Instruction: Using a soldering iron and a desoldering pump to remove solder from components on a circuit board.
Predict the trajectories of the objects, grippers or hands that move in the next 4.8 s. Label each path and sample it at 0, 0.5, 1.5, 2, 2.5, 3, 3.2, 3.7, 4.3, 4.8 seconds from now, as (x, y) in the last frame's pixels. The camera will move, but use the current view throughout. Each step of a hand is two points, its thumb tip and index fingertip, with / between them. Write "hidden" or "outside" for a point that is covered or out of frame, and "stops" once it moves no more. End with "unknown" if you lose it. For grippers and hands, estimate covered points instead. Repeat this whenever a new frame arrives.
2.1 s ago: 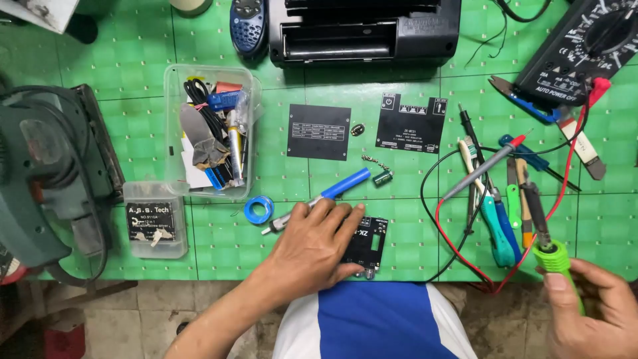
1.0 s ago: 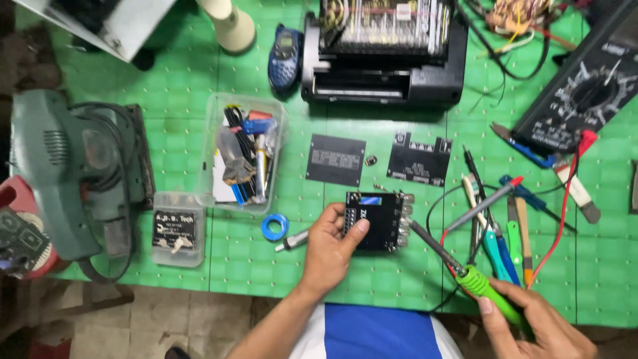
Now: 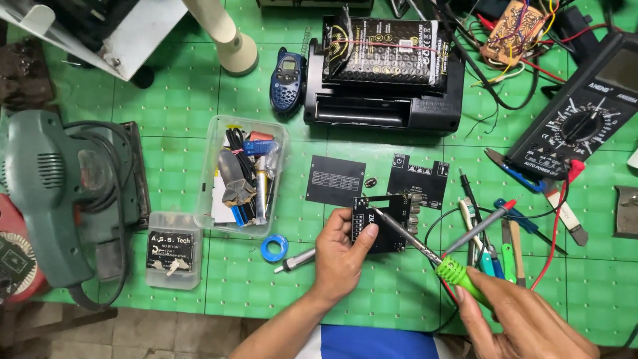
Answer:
black amplifier circuit board: (382, 223) (382, 224) (382, 225) (380, 225) (378, 228) (385, 232) (386, 233) stops
green-handled soldering iron: (451, 270) (452, 271) (454, 274) (461, 279) (477, 289) (471, 281) (472, 281) (465, 276) stops
left hand: (374, 227)/(366, 217) (374, 228)/(365, 220) (375, 230)/(366, 222) (375, 232)/(366, 222) (380, 239)/(372, 225) (381, 237)/(374, 227) (379, 235)/(370, 228) (377, 233)/(364, 228) (378, 235)/(365, 231) (378, 234)/(365, 234)
right hand: (462, 289)/(466, 268) (467, 284)/(472, 272) (470, 285)/(473, 276) (479, 293)/(481, 278) (497, 306)/(503, 282) (488, 304)/(497, 281) (486, 297)/(498, 278) (479, 290)/(490, 273) (474, 287)/(486, 272) (478, 282)/(487, 270)

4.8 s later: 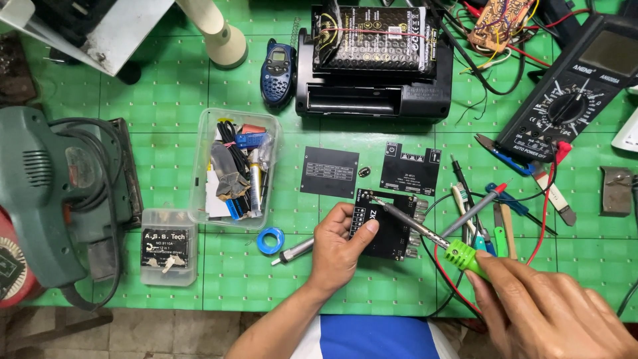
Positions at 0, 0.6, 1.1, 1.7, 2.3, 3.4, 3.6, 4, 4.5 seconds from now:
green-handled soldering iron: (460, 254) (463, 258) (473, 268) (474, 267) (479, 268) (471, 265) (467, 264) (469, 264) (471, 269)
right hand: (475, 262)/(484, 250) (478, 267)/(487, 251) (487, 292)/(497, 265) (487, 297)/(498, 269) (493, 282)/(505, 265) (485, 283)/(492, 262) (483, 282)/(489, 263) (482, 282)/(489, 263) (485, 290)/(496, 269)

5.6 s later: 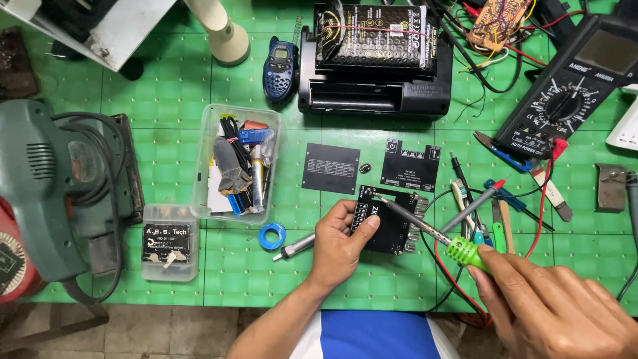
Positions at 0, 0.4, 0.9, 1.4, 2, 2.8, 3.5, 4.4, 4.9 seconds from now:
green-handled soldering iron: (462, 250) (462, 250) (462, 249) (462, 249) (478, 257) (476, 259) (493, 258) (478, 250) (465, 243)
right hand: (477, 257)/(487, 247) (475, 259)/(484, 247) (475, 262)/(484, 247) (478, 264)/(485, 248) (488, 273)/(502, 256) (485, 268)/(501, 258) (504, 274)/(518, 257) (486, 271)/(499, 254) (471, 258)/(482, 249)

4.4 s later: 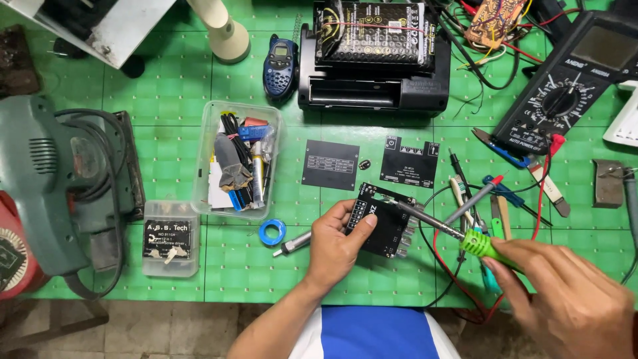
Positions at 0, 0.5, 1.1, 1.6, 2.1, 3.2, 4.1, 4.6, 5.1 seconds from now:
black amplifier circuit board: (382, 219) (382, 220) (382, 221) (382, 221) (382, 219) (378, 218) (376, 206) (376, 212) (380, 202)
green-handled soldering iron: (477, 243) (463, 236) (462, 235) (461, 235) (461, 237) (479, 259) (486, 267) (547, 266) (589, 239)
left hand: (374, 217)/(371, 207) (375, 216)/(373, 208) (376, 217)/(375, 208) (375, 217)/(374, 208) (376, 216)/(373, 208) (382, 224)/(376, 208) (375, 220)/(367, 203) (364, 208)/(359, 200) (371, 204)/(366, 188)
right hand: (484, 264)/(497, 247) (470, 252)/(480, 243) (469, 249)/(478, 241) (469, 250)/(480, 240) (470, 249)/(479, 241) (491, 266)/(500, 259) (498, 277)/(501, 267) (565, 286)/(568, 264) (598, 255)/(607, 247)

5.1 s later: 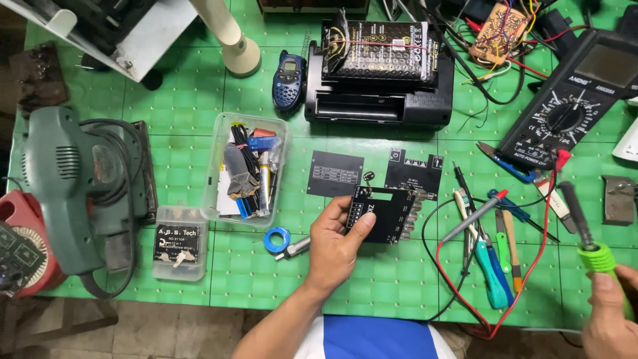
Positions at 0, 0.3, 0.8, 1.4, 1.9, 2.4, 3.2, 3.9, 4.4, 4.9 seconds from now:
black amplifier circuit board: (381, 214) (386, 213) (389, 218) (386, 254) (385, 249) (385, 250) stops
green-handled soldering iron: (597, 258) (621, 251) (637, 252) (621, 231) (628, 233) (606, 228) stops
left hand: (372, 216)/(367, 200) (375, 214)/(370, 199) (380, 217)/(370, 208) (375, 252)/(368, 242) (374, 247)/(365, 238) (376, 249)/(368, 242) (376, 251)/(375, 239) (376, 254)/(371, 245) (378, 253)/(373, 247) (379, 254)/(374, 241)
right hand: (606, 275)/(616, 266) (626, 268)/(614, 268) (632, 266)/outside (614, 242)/(627, 245) (610, 244)/(621, 284) (536, 239)/(541, 219) (286, 179)/(271, 184) (292, 188)/(282, 191) (236, 155)/(221, 151) (215, 122)/(205, 116)

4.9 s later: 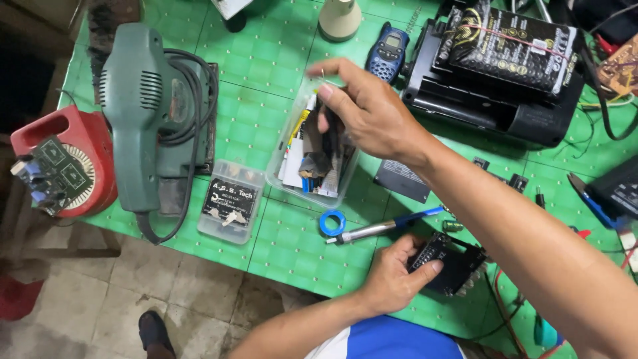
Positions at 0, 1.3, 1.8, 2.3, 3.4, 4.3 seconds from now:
black amplifier circuit board: (449, 264) (433, 270) (434, 270) (434, 270) (430, 273) (428, 274)
black tweezers: (328, 125) (479, 270) (479, 271) (479, 279) (504, 280) (485, 267)
right hand: (324, 87)/(311, 77) (448, 256)/(451, 247) (448, 255)/(450, 249) (453, 262)/(450, 257) (472, 266)/(470, 257) (461, 256)/(457, 250)

